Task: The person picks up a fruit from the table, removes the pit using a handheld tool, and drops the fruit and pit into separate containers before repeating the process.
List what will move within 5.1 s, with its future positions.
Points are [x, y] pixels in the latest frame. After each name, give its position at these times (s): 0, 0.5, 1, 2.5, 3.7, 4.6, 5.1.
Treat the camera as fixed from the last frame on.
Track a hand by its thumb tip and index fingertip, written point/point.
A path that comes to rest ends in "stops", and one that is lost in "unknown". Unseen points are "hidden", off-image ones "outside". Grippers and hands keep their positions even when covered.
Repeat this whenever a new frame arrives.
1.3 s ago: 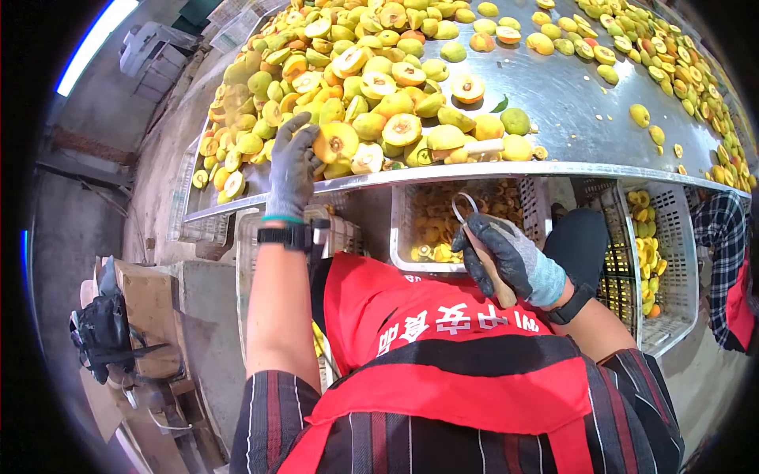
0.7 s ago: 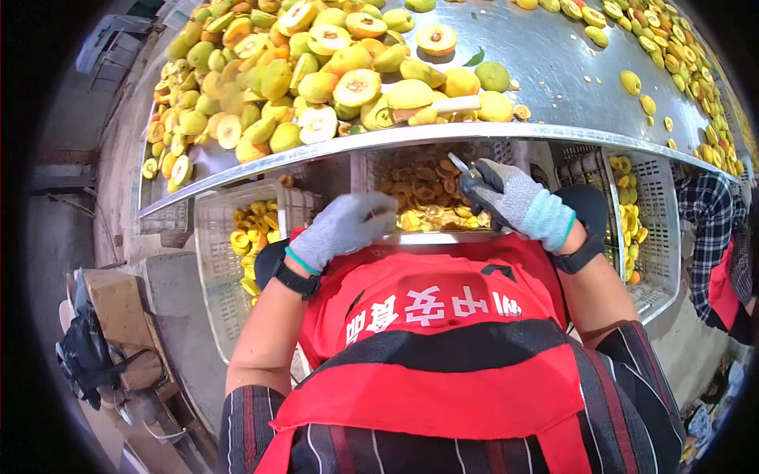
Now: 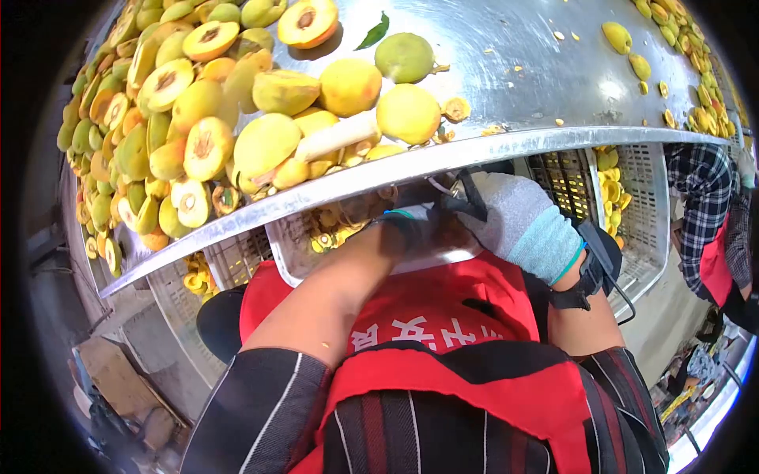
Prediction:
wooden-handled pitting tool: [457, 193] [465, 195] [433, 276] [333, 346] [389, 415] [408, 330] [398, 314]
yellow-orange peach half: hidden [430, 214] [367, 272] [298, 340] [315, 360] [162, 340] hidden
peach pit: hidden hidden hidden hidden hidden [369, 283] [359, 262]
left hand: [461, 215]/[456, 208] [422, 207]/[432, 209] [354, 290]/[370, 230] [252, 343]/[283, 300] [294, 365]/[324, 303] [148, 336]/[136, 314] [197, 213]/[167, 196]
right hand: [464, 213]/[471, 197] [462, 215]/[472, 196] [404, 258]/[392, 255] [340, 363]/[345, 335] [343, 419]/[350, 414] [384, 283]/[369, 315] [367, 275]/[358, 299]

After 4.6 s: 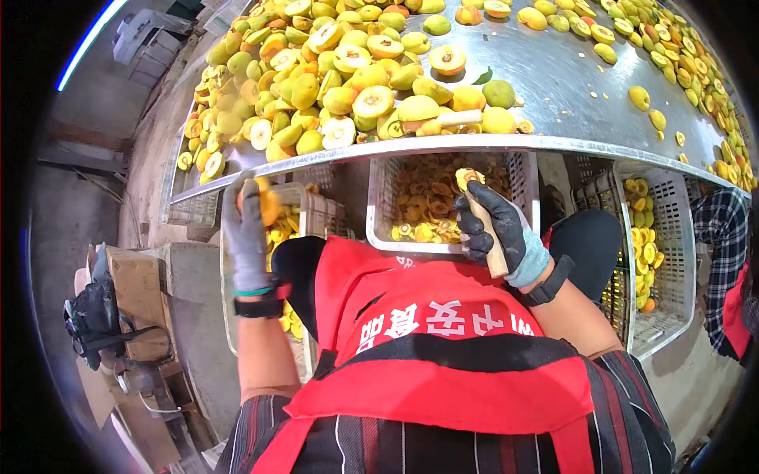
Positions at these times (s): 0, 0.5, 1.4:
wooden-handled pitting tool: [484, 225] [477, 223] [449, 208]
pale yellow peach half: [338, 132] [343, 129] [419, 182]
left hand: [260, 190]/[254, 176] [347, 138]/[323, 121] [391, 165]/[414, 151]
right hand: [478, 182]/[462, 206] [466, 182]/[452, 209] [438, 214]/[447, 216]

